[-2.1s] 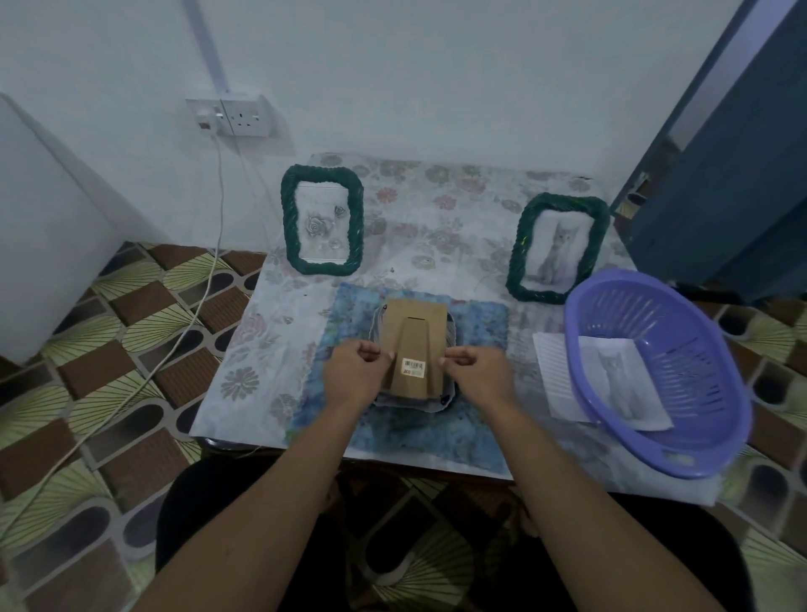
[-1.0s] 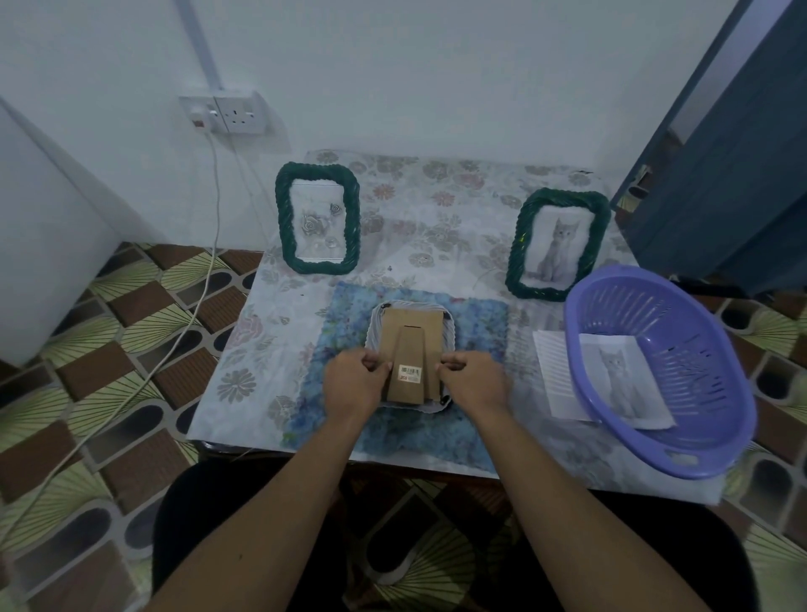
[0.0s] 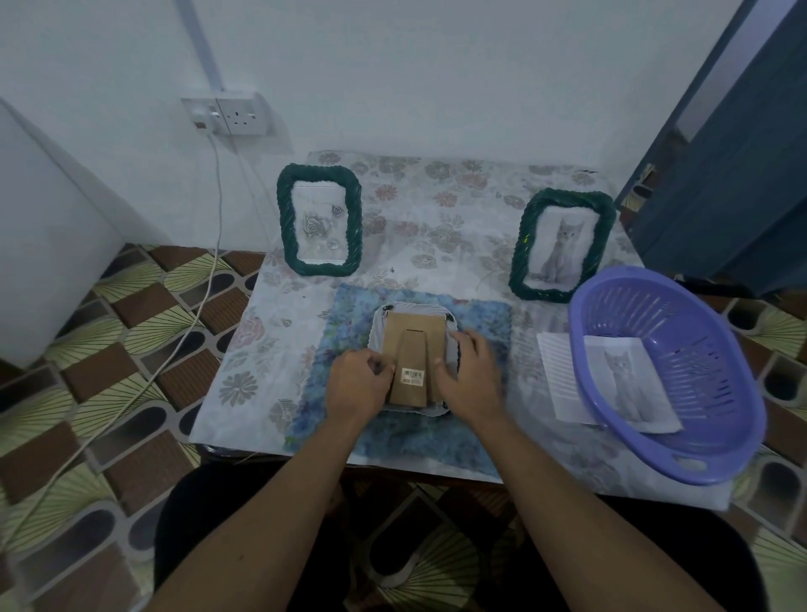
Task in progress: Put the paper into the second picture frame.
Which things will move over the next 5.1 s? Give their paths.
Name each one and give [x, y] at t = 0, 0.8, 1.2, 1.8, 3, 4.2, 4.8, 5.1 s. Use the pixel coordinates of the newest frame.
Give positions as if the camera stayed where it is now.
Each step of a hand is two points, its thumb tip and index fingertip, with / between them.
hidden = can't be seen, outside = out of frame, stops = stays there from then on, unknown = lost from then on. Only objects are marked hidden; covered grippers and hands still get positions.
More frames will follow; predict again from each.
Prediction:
left hand: [391, 362]/[381, 363] [382, 325]/[375, 324] [389, 310]/[389, 304] [389, 311]/[390, 307] [393, 370]/[388, 339] [391, 326]/[389, 310] [388, 337]/[376, 299] [398, 380]/[389, 341]
right hand: [438, 359]/[452, 335] [414, 371]/[423, 332] stops

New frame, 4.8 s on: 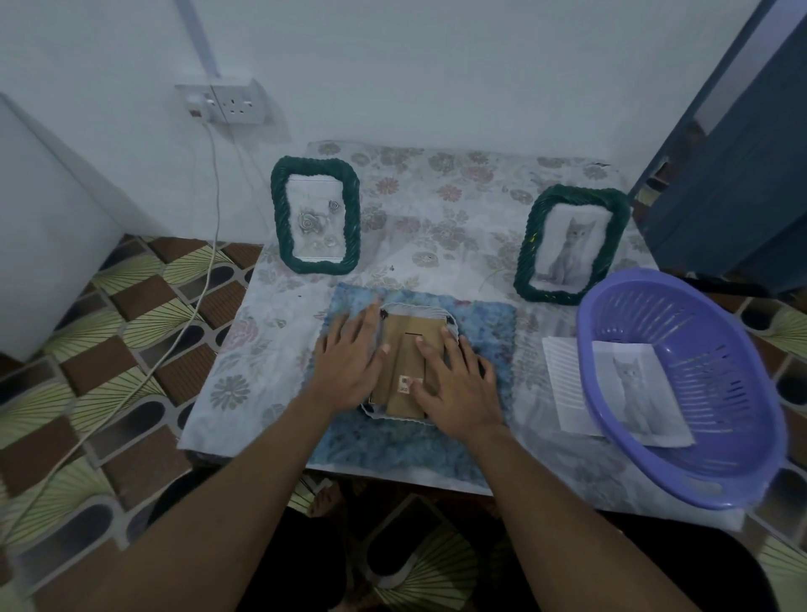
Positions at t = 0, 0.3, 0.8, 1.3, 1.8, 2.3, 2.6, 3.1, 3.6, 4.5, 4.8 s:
left hand: [386, 342]/[374, 301] [396, 386]/[386, 344] [398, 388]/[387, 345] [397, 388]/[387, 345] [397, 387]/[386, 345] [397, 387]/[386, 344] [398, 386]/[386, 343] [397, 388]/[386, 345] [391, 397]/[387, 352] [380, 396]/[381, 370] [383, 387]/[382, 366]
right hand: [412, 377]/[421, 336] [413, 378]/[421, 336] [430, 346]/[443, 319] [434, 339]/[450, 318] [435, 339]/[447, 324] [434, 340]/[446, 321] [435, 340]/[447, 320] [423, 374]/[429, 339] [421, 382]/[421, 345] stops

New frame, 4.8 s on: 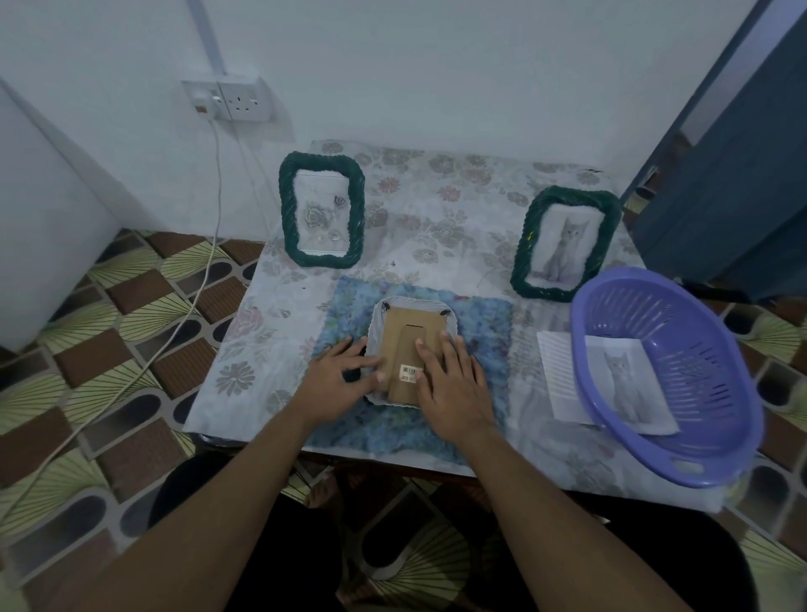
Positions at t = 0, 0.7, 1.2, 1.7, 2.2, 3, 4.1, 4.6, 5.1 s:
left hand: [385, 374]/[384, 355] [401, 385]/[397, 351] [401, 386]/[397, 350] [401, 385]/[396, 351] [400, 386]/[396, 351] [400, 385]/[396, 351] [402, 385]/[366, 335] [372, 370]/[359, 349] [373, 363]/[377, 343]
right hand: [422, 370]/[422, 338] [421, 369]/[421, 335] [439, 396]/[453, 373] [435, 400]/[446, 406] [437, 396]/[444, 390] [436, 397]/[440, 398] [440, 366]/[445, 335] [420, 377]/[428, 346] [421, 373]/[428, 345]

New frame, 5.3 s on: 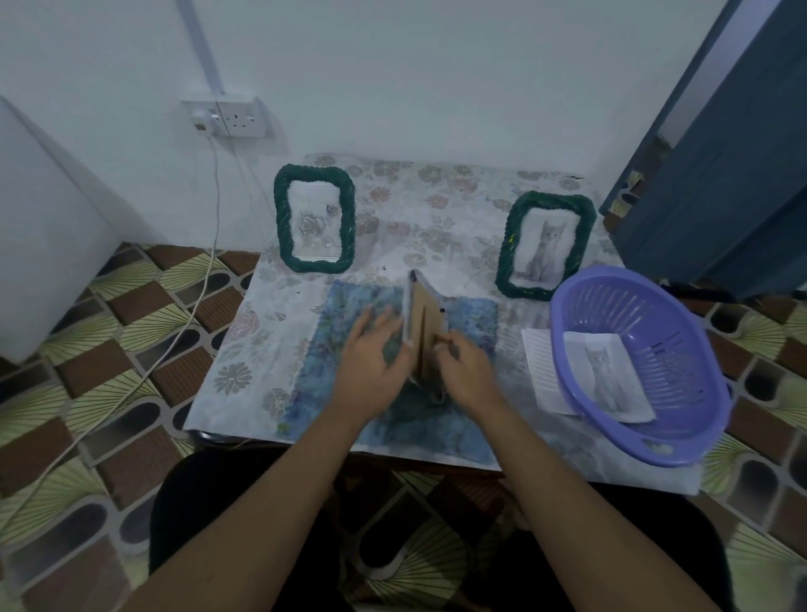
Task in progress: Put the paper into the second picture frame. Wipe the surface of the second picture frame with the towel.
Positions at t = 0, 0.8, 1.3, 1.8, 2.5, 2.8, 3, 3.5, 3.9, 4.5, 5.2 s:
grey picture frame with leaf print: [422, 336] [487, 345] [481, 327] [454, 329] [442, 336] [446, 351] [452, 351] [455, 351] [451, 352] [452, 366] [480, 328]
blue-green towel: [393, 371] [393, 371] [386, 367] [405, 351] [389, 356] [385, 354] [391, 358] [398, 357] [382, 368] [390, 361] [402, 345]
left hand: [409, 339]/[401, 315] [387, 379]/[356, 354] [347, 320]/[352, 341] [419, 328]/[403, 303] [390, 319]/[406, 331] [383, 307]/[390, 345] [392, 324]/[406, 339] [406, 324]/[417, 326] [400, 342]/[411, 343] [380, 311]/[397, 329] [412, 343]/[429, 317]
right hand: [437, 340]/[434, 334] [496, 367]/[506, 338] [485, 357]/[487, 329] [455, 362]/[457, 330] [442, 371]/[447, 337] [455, 364]/[436, 338] [469, 345]/[439, 335] [472, 355]/[436, 331] [473, 353]/[439, 332] [473, 377]/[437, 347] [487, 342]/[460, 301]

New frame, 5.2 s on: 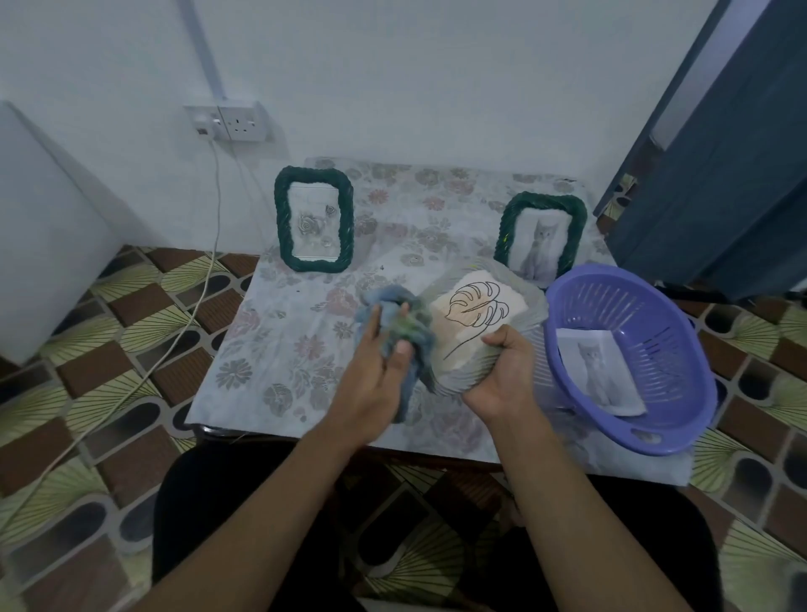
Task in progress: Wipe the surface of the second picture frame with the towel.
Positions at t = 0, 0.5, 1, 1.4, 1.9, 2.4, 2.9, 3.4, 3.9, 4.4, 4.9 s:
grey picture frame with leaf print: [474, 322] [456, 338] [449, 346] [459, 339] [456, 349] [459, 344] [460, 342] [474, 319] [464, 310] [490, 307] [461, 316]
blue-green towel: [398, 337] [403, 343] [393, 341] [414, 355] [399, 343] [400, 339] [356, 356] [395, 372] [397, 376] [402, 374] [416, 367]
left hand: [407, 334]/[424, 310] [412, 347]/[403, 307] [405, 348]/[401, 310] [441, 388]/[436, 340] [403, 345]/[386, 303] [421, 358]/[406, 313] [329, 331]/[340, 344] [407, 381]/[412, 371] [393, 349]/[410, 363] [384, 346]/[394, 351] [419, 351]/[413, 344]
right hand: [480, 333]/[455, 296] [453, 360]/[427, 316] [449, 365]/[425, 320] [459, 354]/[427, 322] [460, 368]/[439, 324] [464, 361]/[440, 314] [479, 367]/[458, 318] [480, 344]/[469, 302] [463, 345]/[449, 305] [483, 342]/[491, 333] [468, 356]/[465, 342]

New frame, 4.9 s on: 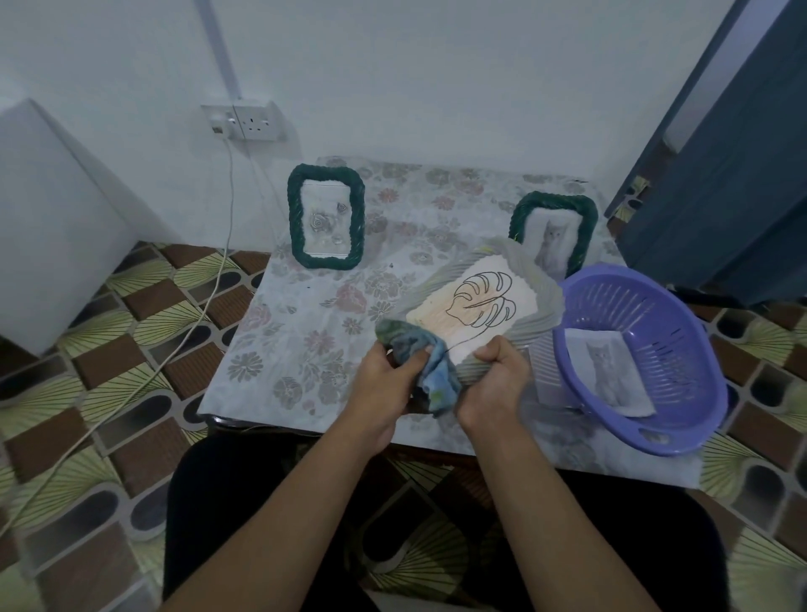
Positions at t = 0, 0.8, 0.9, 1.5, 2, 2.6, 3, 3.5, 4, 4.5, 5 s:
grey picture frame with leaf print: [470, 312] [482, 315] [482, 312] [474, 308] [494, 301] [483, 310] [483, 314] [473, 328] [436, 354] [440, 350] [425, 321]
blue-green towel: [425, 362] [436, 355] [439, 355] [431, 353] [374, 345] [397, 336] [408, 347] [386, 349] [377, 341] [379, 345] [385, 358]
left hand: [428, 346]/[422, 340] [416, 320]/[430, 356] [419, 327]/[437, 351] [403, 319]/[419, 365] [343, 310]/[372, 324] [397, 302]/[397, 343] [426, 331]/[413, 325] [379, 310]/[394, 329] [391, 304]/[387, 347] [390, 308]/[401, 340] [380, 327]/[396, 330]
right hand: [477, 351]/[474, 337] [481, 344]/[450, 307] [487, 342]/[464, 310] [477, 343]/[460, 305] [505, 337]/[503, 299] [494, 348]/[478, 293] [499, 348]/[474, 293] [494, 359]/[458, 312] [465, 376]/[430, 349] [467, 376]/[426, 346] [445, 349]/[447, 323]

